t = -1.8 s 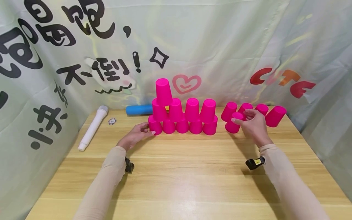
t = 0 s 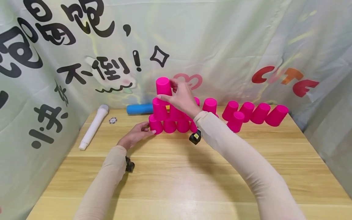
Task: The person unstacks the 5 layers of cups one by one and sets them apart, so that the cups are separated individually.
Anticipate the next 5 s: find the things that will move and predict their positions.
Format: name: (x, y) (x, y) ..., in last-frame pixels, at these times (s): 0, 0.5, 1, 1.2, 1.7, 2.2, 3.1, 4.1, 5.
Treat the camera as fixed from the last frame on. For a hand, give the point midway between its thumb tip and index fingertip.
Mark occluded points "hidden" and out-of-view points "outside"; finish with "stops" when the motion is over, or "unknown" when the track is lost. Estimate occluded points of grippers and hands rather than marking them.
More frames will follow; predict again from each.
pink plastic cup: (164, 90) (165, 90) (172, 91) (181, 93) (215, 95) (248, 104) (257, 121) (251, 123) (252, 125)
right hand: (164, 87) (163, 89) (171, 90) (180, 91) (216, 93) (250, 101) (261, 117) (256, 119) (248, 105)

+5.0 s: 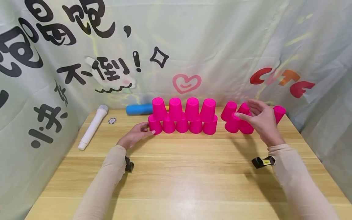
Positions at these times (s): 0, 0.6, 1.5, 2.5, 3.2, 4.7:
pink plastic cup: (208, 110) (208, 110) (209, 109) (240, 109) (271, 112) (266, 126)
right hand: (246, 105) (224, 107) (211, 106) (242, 104) (274, 108) (271, 122)

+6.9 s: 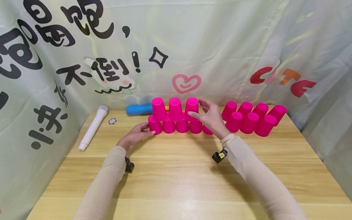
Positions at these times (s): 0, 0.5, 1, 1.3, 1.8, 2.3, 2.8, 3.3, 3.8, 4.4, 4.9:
pink plastic cup: (191, 109) (192, 109) (203, 112) (220, 113) (258, 110) (285, 113) (297, 121) (287, 127) (282, 128) stops
right hand: (197, 105) (195, 107) (207, 109) (224, 110) (262, 108) (291, 109) (306, 118) (297, 124) (288, 124) (294, 119) (280, 106)

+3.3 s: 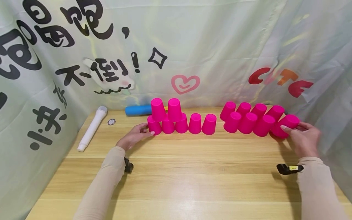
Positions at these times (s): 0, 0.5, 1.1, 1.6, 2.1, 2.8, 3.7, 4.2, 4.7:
pink plastic cup: (174, 109) (174, 109) (174, 109) (174, 109) (174, 109) (174, 109) (178, 111) (197, 117) (224, 125)
right hand: (295, 123) (286, 123) (292, 118) (278, 105) (233, 106) (186, 107) (179, 109) (200, 116) (227, 123)

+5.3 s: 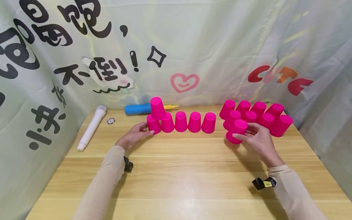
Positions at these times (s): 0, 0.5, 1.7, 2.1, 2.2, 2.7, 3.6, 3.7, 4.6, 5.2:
pink plastic cup: (157, 108) (157, 108) (157, 108) (157, 108) (157, 108) (157, 108) (161, 108) (163, 107) (219, 118) (260, 122)
right hand: (242, 129) (242, 132) (230, 111) (201, 109) (190, 109) (162, 107) (162, 105) (164, 104) (222, 115) (265, 119)

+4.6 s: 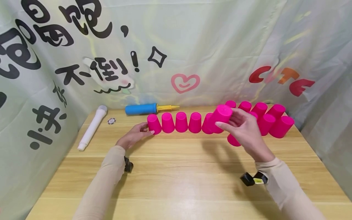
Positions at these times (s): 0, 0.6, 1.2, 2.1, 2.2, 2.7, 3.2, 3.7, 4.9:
pink plastic cup: (220, 119) (261, 122) (261, 131) (255, 135) stops
right hand: (223, 116) (266, 120) (267, 129) (261, 132) (263, 131) (272, 122) (243, 117) (218, 120) (215, 117)

